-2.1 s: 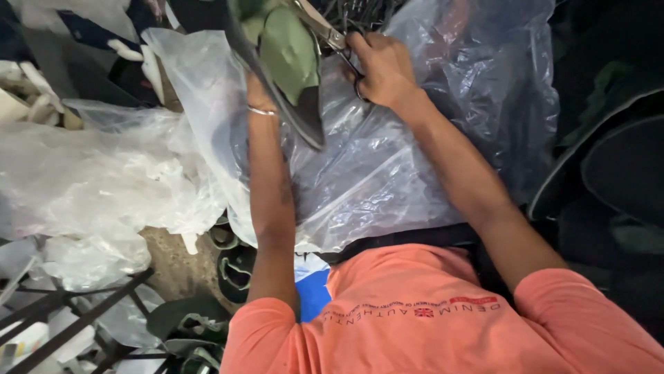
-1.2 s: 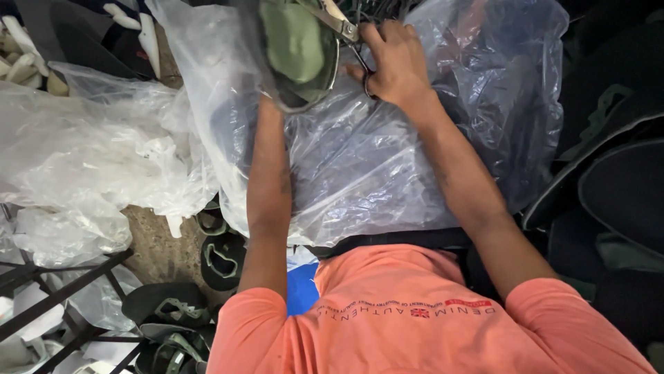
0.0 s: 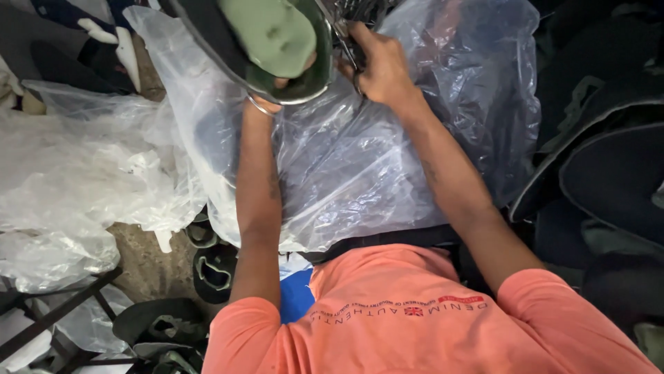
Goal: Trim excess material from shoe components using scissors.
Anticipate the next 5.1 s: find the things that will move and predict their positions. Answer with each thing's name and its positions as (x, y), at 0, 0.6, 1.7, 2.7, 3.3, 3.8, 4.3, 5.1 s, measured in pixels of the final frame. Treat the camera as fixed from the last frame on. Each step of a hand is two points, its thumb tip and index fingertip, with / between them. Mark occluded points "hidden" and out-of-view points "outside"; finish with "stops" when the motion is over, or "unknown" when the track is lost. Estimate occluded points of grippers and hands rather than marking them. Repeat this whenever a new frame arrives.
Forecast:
metal scissors with black handles: (344, 39) (372, 25) (357, 29) (385, 18) (407, 20) (413, 21) (405, 30) (405, 3)
black shoe upper with green tongue: (265, 39) (300, 48) (298, 47) (307, 53) (303, 41) (314, 21) (318, 16) outside
left hand: (304, 67)/(308, 48) (315, 76)/(309, 50) (309, 64)/(302, 38) (309, 67)/(311, 46) (306, 63)/(285, 22) (265, 54)/(298, 27) (335, 68)/(337, 49) (292, 49)/(311, 48)
right hand: (341, 62)/(346, 30) (354, 42)/(359, 22) (358, 51)/(363, 12) (375, 29)/outside (385, 11)/outside (385, 12)/outside (373, 25)/outside (361, 32)/(381, 2)

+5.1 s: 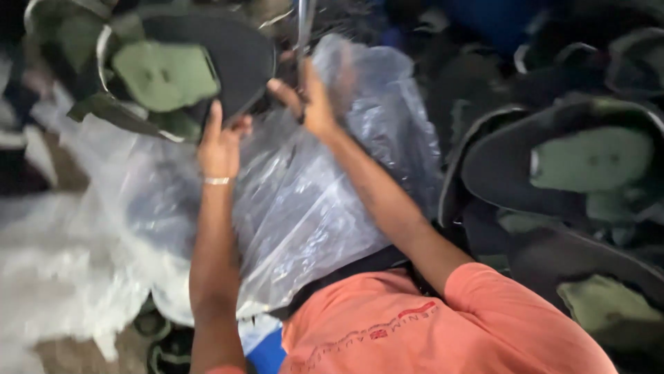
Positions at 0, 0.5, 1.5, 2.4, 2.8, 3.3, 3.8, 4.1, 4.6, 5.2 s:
metal scissors with black handles: (302, 57) (262, 64) (262, 69) (289, 68) (287, 74) (284, 72) (279, 77) (274, 72) (297, 46) (278, 66)
black shoe upper with green tongue: (176, 75) (150, 107) (146, 106) (216, 105) (472, 90) (498, 170) stops
black shoe upper with green tongue: hidden hidden hidden hidden (189, 80) (189, 80) (189, 80) (182, 65) (175, 63) (249, 102)
left hand: (213, 113)/(232, 108) (215, 113)/(255, 111) (185, 122)/(181, 110) (194, 108)/(184, 101) (294, 208)/(318, 173) (227, 102)/(224, 93) (171, 98)/(170, 94) (168, 71)/(135, 65) (145, 54)/(131, 42) (227, 110)/(224, 105)
right hand: (270, 87)/(282, 59) (262, 97)/(270, 61) (260, 103)/(270, 67) (270, 93)/(271, 72) (274, 92)/(274, 87) (273, 90)/(275, 86) (262, 95)/(271, 92) (260, 99)/(269, 96) (264, 65)/(278, 64) (271, 100)/(271, 66)

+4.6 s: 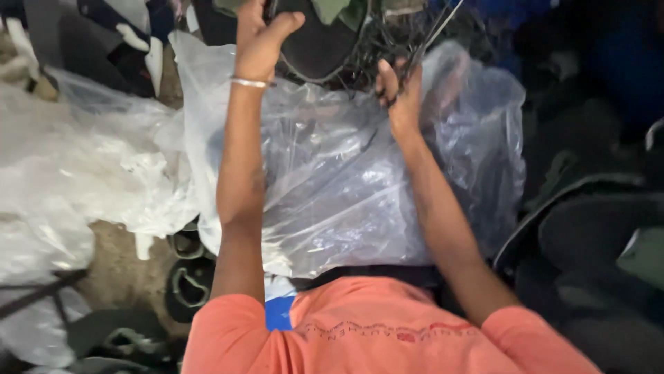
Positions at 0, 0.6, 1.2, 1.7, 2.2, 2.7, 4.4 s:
metal scissors with black handles: (417, 57) (391, 67) hidden hidden (392, 66) (394, 35) (369, 77)
black shoe upper with green tongue: (322, 31) (353, 89) (354, 87) (336, 89) (337, 72) (369, 86) hidden
left hand: (293, 11)/outside (323, 87)/(323, 81) (353, 88)/(349, 74) (334, 105)/(334, 82) (304, 80)/(309, 67) (308, 67)/(325, 68) unknown
right hand: (379, 61)/(390, 65) (369, 95)/(385, 65) (369, 90)/(386, 63) (373, 99)/(384, 70) (380, 80)/(397, 57) (374, 86)/(382, 59) (367, 93)/(357, 78)

